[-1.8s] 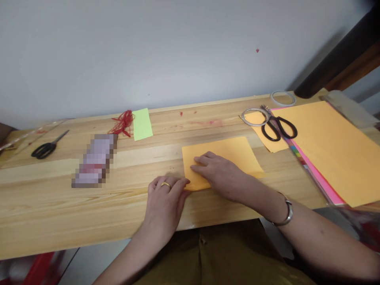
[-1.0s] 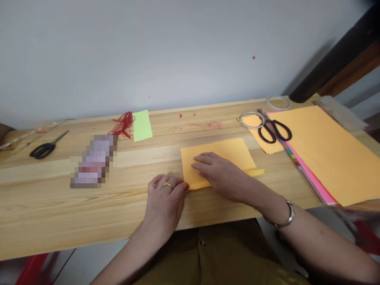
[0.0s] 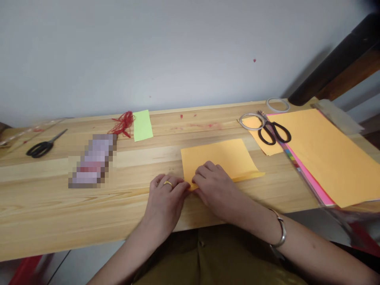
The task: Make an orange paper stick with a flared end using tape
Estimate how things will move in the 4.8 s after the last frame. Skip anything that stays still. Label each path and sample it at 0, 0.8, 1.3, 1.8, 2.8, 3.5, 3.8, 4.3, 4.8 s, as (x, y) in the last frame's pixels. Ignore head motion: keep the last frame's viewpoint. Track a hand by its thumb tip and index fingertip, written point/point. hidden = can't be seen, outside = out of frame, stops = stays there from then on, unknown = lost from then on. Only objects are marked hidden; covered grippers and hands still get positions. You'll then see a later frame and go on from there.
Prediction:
right hand: (196, 189)/(198, 188) (195, 189)/(199, 190) (205, 185)/(209, 188) (222, 184)/(219, 186) (227, 183)/(231, 186) (251, 182)/(257, 184) (252, 183)/(259, 184) (257, 181)/(254, 178) (257, 179)/(257, 182)

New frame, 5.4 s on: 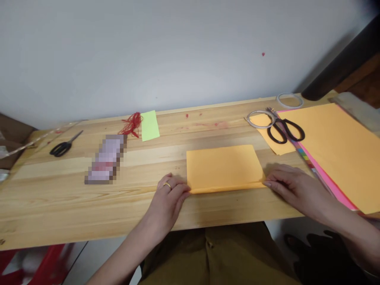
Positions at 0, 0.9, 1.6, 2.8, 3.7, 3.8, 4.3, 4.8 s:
right hand: (266, 181)/(274, 190) (266, 179)/(272, 187) (266, 178)/(270, 185) (197, 195)/(193, 195) (199, 196)/(194, 170) (199, 197)/(196, 169) stops

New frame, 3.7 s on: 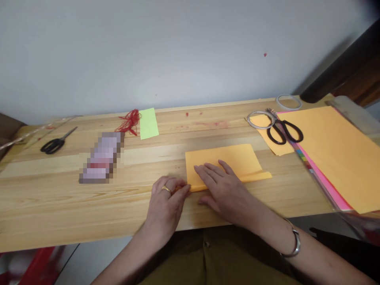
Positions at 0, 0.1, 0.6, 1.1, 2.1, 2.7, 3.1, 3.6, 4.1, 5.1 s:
right hand: (199, 196)/(195, 170) (199, 197)/(196, 168) (197, 197)/(199, 165) (197, 197)/(198, 168) (199, 189)/(198, 192) (214, 186)/(225, 179) (242, 177)/(253, 179) (270, 161)/(271, 166) (196, 186)/(204, 184) (258, 172)/(264, 176)

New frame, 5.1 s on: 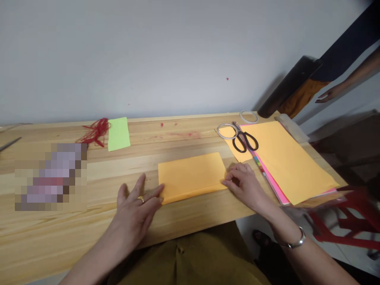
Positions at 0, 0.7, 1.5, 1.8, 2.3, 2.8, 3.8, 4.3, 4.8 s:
left hand: (153, 206)/(160, 205) (153, 206)/(161, 205) (154, 205)/(161, 206) (154, 205)/(161, 206) (155, 205)/(161, 206) (155, 205)/(162, 205) (158, 205)/(164, 190) (155, 204)/(165, 200) (156, 204)/(165, 196)
right hand: (223, 180)/(228, 183) (220, 186)/(226, 187) (194, 192)/(194, 190) (174, 201)/(178, 198) (227, 179)/(232, 184) (166, 205)/(164, 207) (168, 203)/(167, 204) (167, 200)/(167, 202) (167, 200)/(169, 203)

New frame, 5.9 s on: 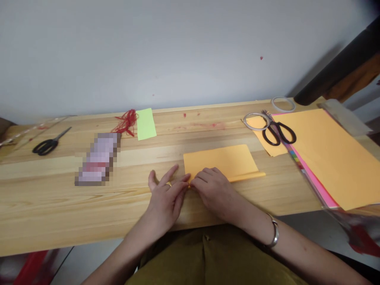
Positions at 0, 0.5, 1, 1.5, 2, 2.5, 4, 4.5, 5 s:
left hand: (182, 188)/(190, 187) (183, 190)/(192, 188) (184, 189)/(193, 185) (187, 188)/(192, 185) (185, 183)/(190, 183) (188, 183)/(191, 183) (188, 182)/(190, 182) (188, 183)/(191, 183) (186, 184)/(189, 183)

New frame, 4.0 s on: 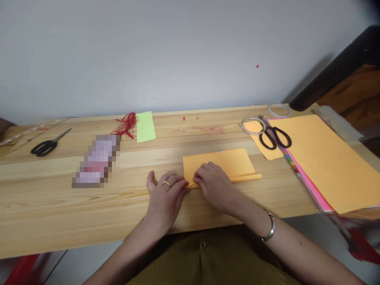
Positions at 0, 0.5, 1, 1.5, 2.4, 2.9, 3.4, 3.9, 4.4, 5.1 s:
right hand: (196, 179)/(195, 182) (194, 185)/(195, 187) (210, 182)/(212, 182) (249, 170)/(255, 178) (213, 177)/(223, 179) (246, 171)/(254, 175) (250, 164)/(250, 166) (200, 184)/(209, 181) (246, 167)/(250, 166) (193, 186)/(192, 189)

